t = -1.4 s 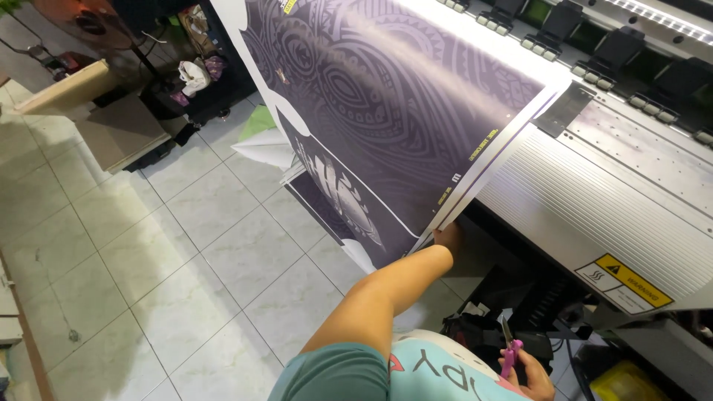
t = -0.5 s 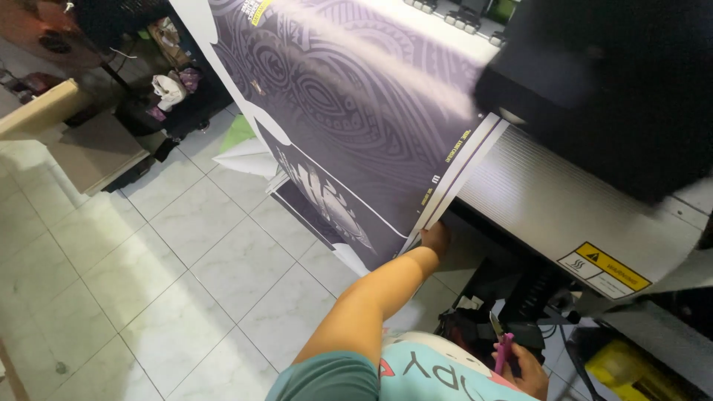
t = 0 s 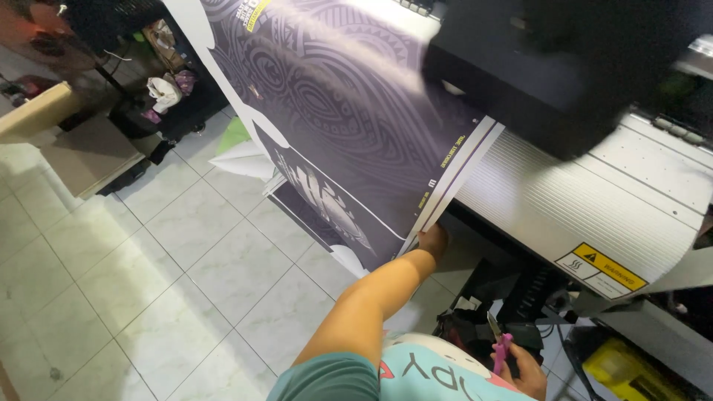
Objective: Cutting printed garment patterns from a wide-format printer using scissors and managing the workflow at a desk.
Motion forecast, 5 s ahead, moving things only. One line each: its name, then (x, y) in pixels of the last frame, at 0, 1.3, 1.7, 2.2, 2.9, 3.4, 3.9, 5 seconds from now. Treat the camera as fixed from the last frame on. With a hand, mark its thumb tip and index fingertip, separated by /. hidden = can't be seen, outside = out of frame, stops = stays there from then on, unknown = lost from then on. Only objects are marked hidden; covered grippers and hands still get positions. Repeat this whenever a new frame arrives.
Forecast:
pink-handled scissors: (499, 341) (481, 330) outside outside outside outside outside outside
left hand: (416, 231)/(426, 228) (316, 375)/(328, 354) outside/(429, 383) outside outside outside outside outside
right hand: (492, 357)/(502, 337) (499, 352)/(506, 341) outside outside outside outside outside outside

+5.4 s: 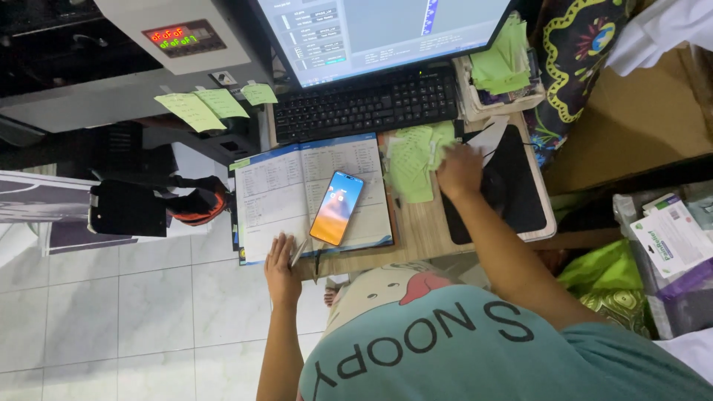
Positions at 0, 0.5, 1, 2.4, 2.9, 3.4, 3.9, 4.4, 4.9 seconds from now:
crumpled white paper: (487, 138) (479, 133) (453, 135) (413, 208) stops
left hand: (291, 259)/(292, 236) (292, 262)/(291, 237) (289, 260)/(291, 237) (290, 261)/(283, 240) stops
right hand: (440, 160)/(444, 147) (445, 153)/(453, 153) (445, 148)/(449, 142) (470, 206)/(483, 183) (466, 200)/(478, 180) stops

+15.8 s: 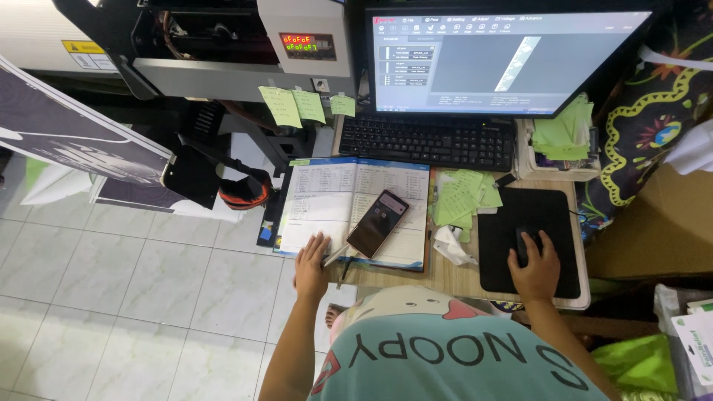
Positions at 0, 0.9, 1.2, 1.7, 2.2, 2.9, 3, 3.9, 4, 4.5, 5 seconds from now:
pink-handled scissors: (334, 255) (333, 257) (334, 256) (334, 256) (334, 256) (334, 256) (333, 256) (334, 256) (332, 251) (351, 242) (346, 245)
left hand: (323, 264)/(329, 237) (324, 263)/(329, 238) (324, 263)/(329, 238) (323, 263)/(329, 238) (323, 262)/(329, 237) (323, 263)/(330, 238) (323, 263)/(330, 237) (322, 266)/(329, 240) (322, 264)/(329, 239) (337, 260)/(342, 232) (333, 258)/(342, 232)
right hand: (513, 248)/(525, 232) (512, 248)/(523, 231) (512, 249)/(523, 233) (512, 249)/(523, 233) (513, 248)/(523, 235) (514, 248)/(523, 234) (513, 248)/(523, 234) (515, 249)/(524, 236) (514, 249)/(524, 235) (513, 248)/(523, 234) (478, 226)/(483, 211)

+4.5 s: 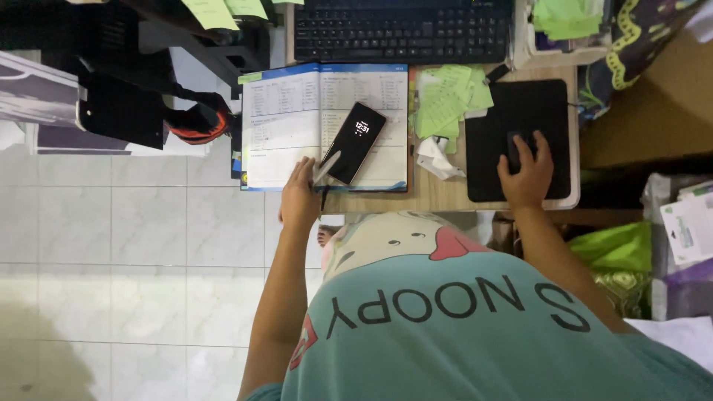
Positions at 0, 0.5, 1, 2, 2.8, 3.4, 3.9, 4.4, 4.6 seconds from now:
black computer mouse: (519, 149) (525, 143) (525, 143) (525, 143) (525, 143) (525, 143) (525, 143) (521, 135) (521, 146)
right hand: (506, 154)/(518, 137) (467, 134)/(473, 115) (433, 131)/(457, 85) (446, 122)/(452, 75) (444, 126)/(451, 103) (445, 125)/(455, 82) (446, 126)/(449, 102) (504, 125)/(512, 114) (510, 144)/(525, 130)

